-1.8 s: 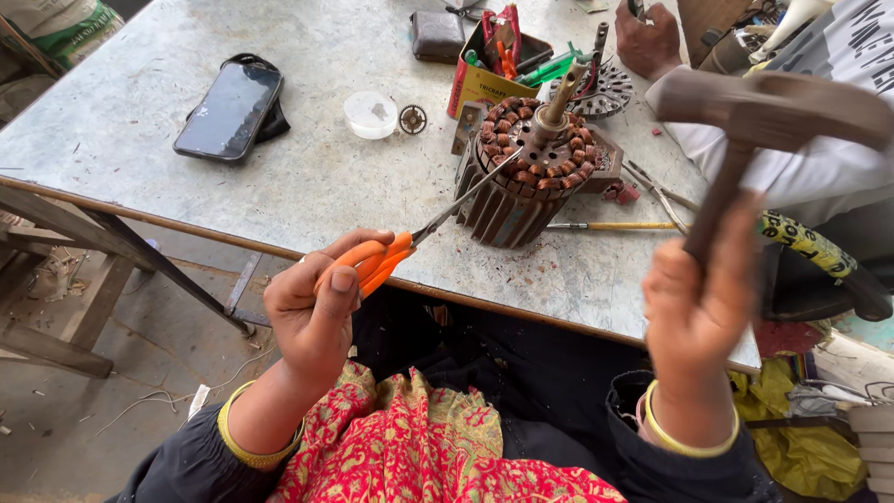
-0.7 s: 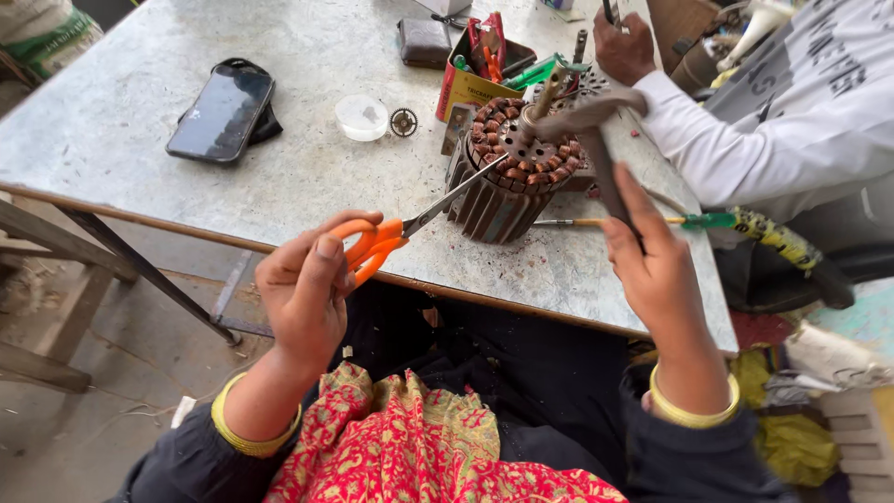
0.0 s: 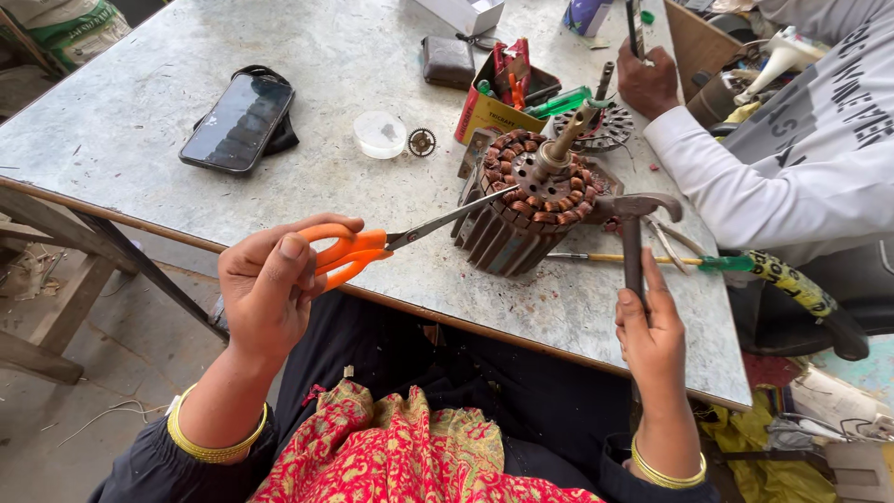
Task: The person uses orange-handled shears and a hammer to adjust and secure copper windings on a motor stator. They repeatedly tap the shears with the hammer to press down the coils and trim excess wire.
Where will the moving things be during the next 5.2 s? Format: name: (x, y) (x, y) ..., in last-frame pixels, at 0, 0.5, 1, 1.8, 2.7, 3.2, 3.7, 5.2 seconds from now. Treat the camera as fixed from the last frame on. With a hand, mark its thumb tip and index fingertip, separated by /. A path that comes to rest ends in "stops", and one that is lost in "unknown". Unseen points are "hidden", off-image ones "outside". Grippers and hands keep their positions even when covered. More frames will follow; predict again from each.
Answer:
orange-handled shears: (395, 242) (402, 230) (419, 242) (403, 248) (398, 240) (394, 237) (380, 220) (390, 266)
claw hammer: (631, 254) (574, 190) (622, 233) (619, 236) (620, 235) (619, 235) (614, 236) (632, 317)
left hand: (296, 237)/(337, 231) (303, 236)/(340, 228) (360, 287)/(349, 279) (267, 251)/(302, 281) (282, 241)/(315, 232) (314, 260)/(329, 238) (283, 223)/(302, 212) (281, 317)/(282, 285)
right hand: (623, 296)/(647, 253) (600, 248)/(620, 187) (618, 280)/(639, 231) (609, 286)/(634, 237) (611, 285)/(635, 235) (609, 281)/(636, 231) (605, 286)/(632, 236) (638, 351)/(647, 316)

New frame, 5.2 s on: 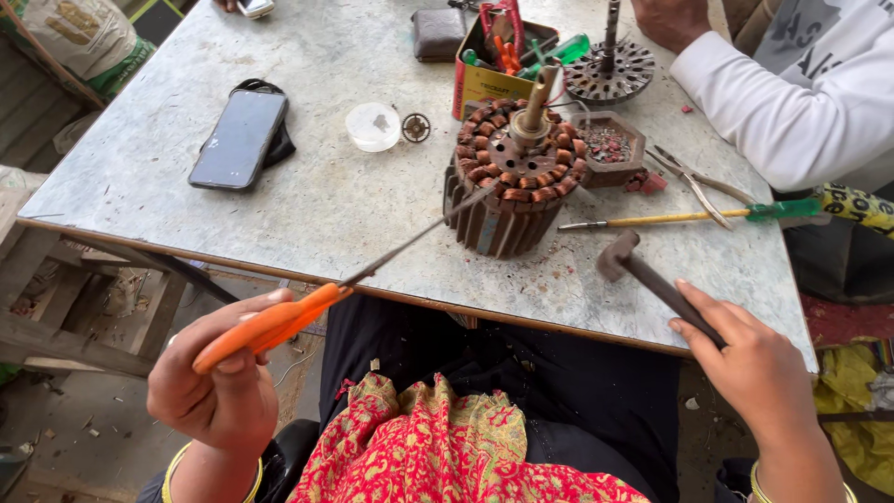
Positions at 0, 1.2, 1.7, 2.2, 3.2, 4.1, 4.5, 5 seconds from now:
orange-handled shears: (353, 279) (376, 273) (405, 277) (403, 267) (402, 262) (380, 244) (378, 243) (369, 231)
claw hammer: (662, 289) (658, 291) (655, 289) (652, 287) (697, 312) stops
left hand: (231, 354)/(245, 316) (323, 332)/(300, 330) (380, 351)/(373, 358) (376, 331)/(358, 329) (356, 326)/(361, 310) (275, 285)/(302, 265) (255, 262)/(291, 247) (247, 244)/(276, 229)
right hand: (676, 327)/(683, 285) (673, 331)/(676, 289) (672, 331)/(676, 288) (670, 331)/(675, 288) (527, 165)/(534, 68) (509, 177)/(521, 90) (501, 181)/(525, 98) (504, 166)/(518, 104)

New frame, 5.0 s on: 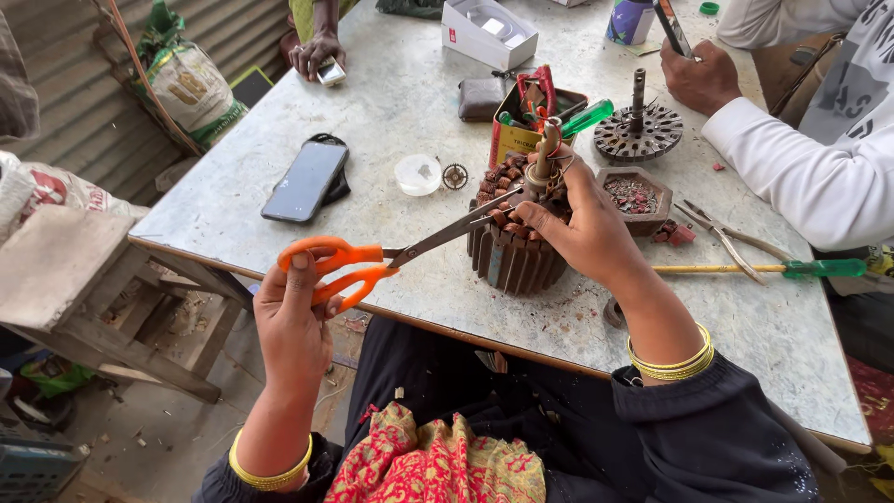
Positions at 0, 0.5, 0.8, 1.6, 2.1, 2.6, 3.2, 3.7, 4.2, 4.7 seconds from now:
orange-handled shears: (400, 258) (409, 264) (415, 267) (401, 265) (401, 264) (397, 257) (393, 242) (421, 251) (422, 277) (434, 273)
left hand: (298, 259)/(322, 250) (310, 275)/(335, 261) (327, 284)/(346, 267) (292, 278)/(308, 246) (302, 280)/(316, 253) (302, 281)/(321, 261) (315, 263)/(322, 230) (371, 312)/(362, 260) (393, 344)/(387, 334) (380, 352)/(373, 327)
right hand: (521, 209)/(537, 157) (509, 191)/(554, 154) (506, 197)/(557, 158) (496, 199)/(543, 152) (495, 195)/(542, 155) (502, 195)/(549, 156) (523, 177)/(550, 155) (529, 174)/(553, 152) (527, 178)/(548, 161) (529, 169)/(548, 156)

